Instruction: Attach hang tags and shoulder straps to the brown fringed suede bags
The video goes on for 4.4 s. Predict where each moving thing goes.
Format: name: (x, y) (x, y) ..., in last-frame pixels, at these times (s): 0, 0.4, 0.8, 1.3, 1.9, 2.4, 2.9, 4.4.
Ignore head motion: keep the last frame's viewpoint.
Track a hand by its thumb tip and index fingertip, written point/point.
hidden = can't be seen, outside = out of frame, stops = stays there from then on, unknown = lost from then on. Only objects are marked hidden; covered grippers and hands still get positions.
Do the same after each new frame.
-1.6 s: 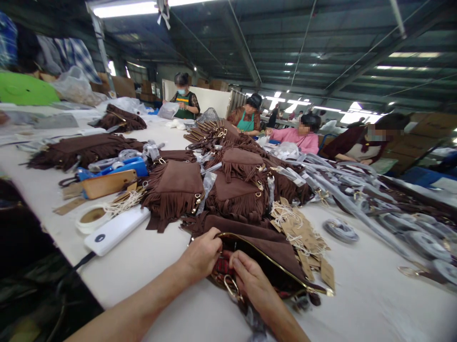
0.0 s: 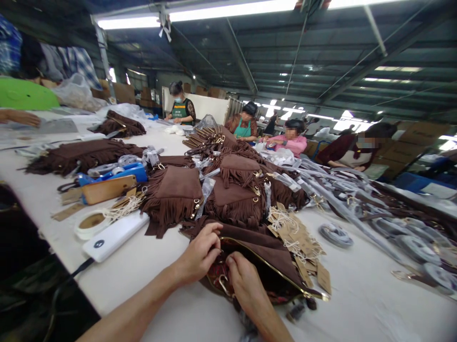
left hand: (216, 249)/(218, 254) (225, 256)/(229, 261) (234, 259)/(233, 267) (238, 277)/(238, 281) (237, 279)/(235, 284) (237, 261)/(231, 269) (230, 262)/(227, 271) (229, 254)/(237, 262)
right hand: (228, 257)/(226, 269) (227, 255)/(224, 264) (240, 251)/(236, 255) (269, 239)/(254, 239) (240, 251)/(233, 249) (240, 258)/(236, 265) (236, 259)/(232, 266) unknown

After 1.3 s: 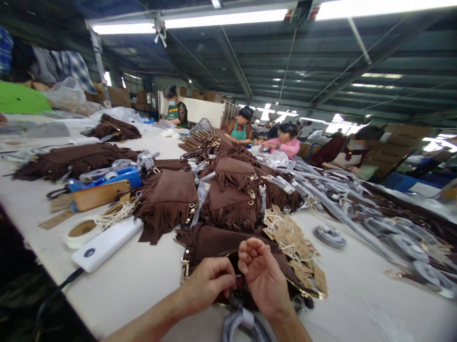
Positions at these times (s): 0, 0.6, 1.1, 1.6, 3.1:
left hand: (233, 283)/(233, 287) (232, 285)/(231, 291) (233, 267)/(226, 275) (225, 268)/(222, 277) (224, 260)/(233, 267)
right hand: (263, 244)/(249, 243) (236, 256)/(229, 254) (235, 264)/(232, 271) (231, 265)/(228, 272) unknown

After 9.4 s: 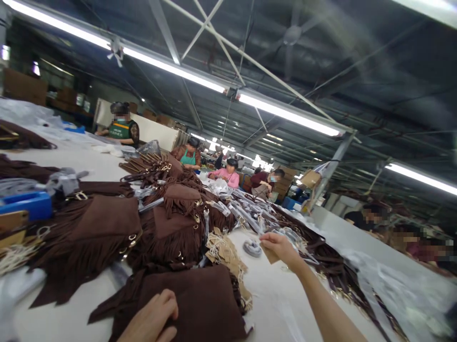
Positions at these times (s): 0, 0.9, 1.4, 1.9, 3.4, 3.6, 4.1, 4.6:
kraft hang tag with white string: (271, 253) (206, 317) (195, 311) (202, 317) hidden hidden hidden hidden
left hand: (169, 322)/(178, 317) (146, 302)/(144, 317) (142, 298)/(157, 298) (144, 332)/(145, 329) outside outside outside outside
right hand: (255, 239)/(258, 242) (192, 306)/(192, 318) (182, 312)/(182, 322) (187, 317)/(188, 327) outside outside outside outside

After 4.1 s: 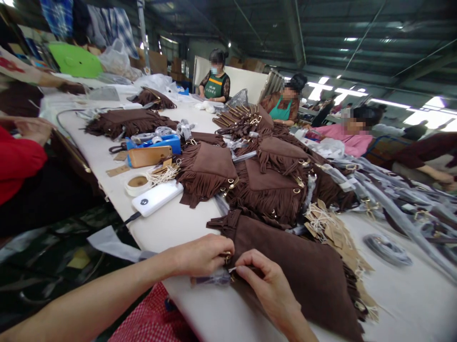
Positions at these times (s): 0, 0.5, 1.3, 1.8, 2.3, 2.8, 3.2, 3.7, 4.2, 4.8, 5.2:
left hand: (225, 262)/(234, 265) (224, 261)/(232, 264) (217, 262)/(232, 259) (220, 266)/(230, 260) (217, 271)/(230, 254) (228, 266)/(238, 255) (235, 259)/(237, 268) (233, 260)/(234, 260) (237, 269)/(240, 274) (240, 256)/(237, 265) (238, 255)/(236, 263)
right hand: (238, 266)/(238, 276) (237, 263)/(230, 267) (237, 259)/(234, 264) (232, 257)/(230, 267) (227, 264)/(217, 262) (235, 252)/(234, 259) (245, 252)/(239, 257) (248, 274)/(245, 276) (248, 269)/(245, 278) (246, 268)/(244, 281) (247, 263)/(246, 278)

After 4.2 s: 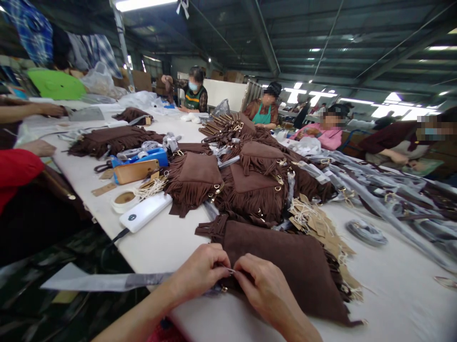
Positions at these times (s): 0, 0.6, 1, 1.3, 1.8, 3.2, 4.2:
kraft hang tag with white string: hidden hidden hidden hidden hidden (241, 294) (225, 249)
left hand: (227, 272)/(230, 277) (229, 258)/(227, 268) (227, 258)/(226, 266) (227, 259)/(225, 265) (224, 253)/(223, 260) (220, 256)/(217, 262) (220, 244)/(222, 234)
right hand: (238, 271)/(236, 280) (235, 269)/(234, 283) (236, 264)/(236, 280) (231, 269)/(232, 279) (239, 264)/(234, 264) (224, 251)/(225, 262) (233, 246)/(238, 244)

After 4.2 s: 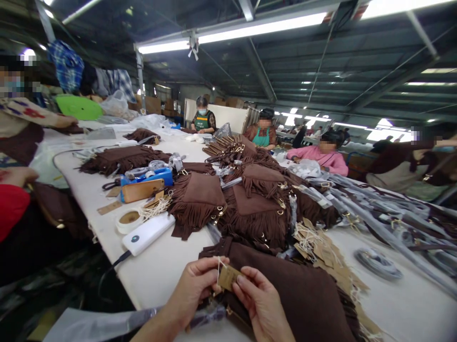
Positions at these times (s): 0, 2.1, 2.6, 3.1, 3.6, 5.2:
brown fringed suede bag: (266, 181) (260, 170) (274, 139) (295, 218) (254, 315) (232, 265)
right hand: (238, 276)/(243, 272) (255, 180)/(255, 170) (308, 133)/(302, 141) (358, 217)/(351, 222) (290, 290)/(289, 300) (255, 310)/(260, 308)

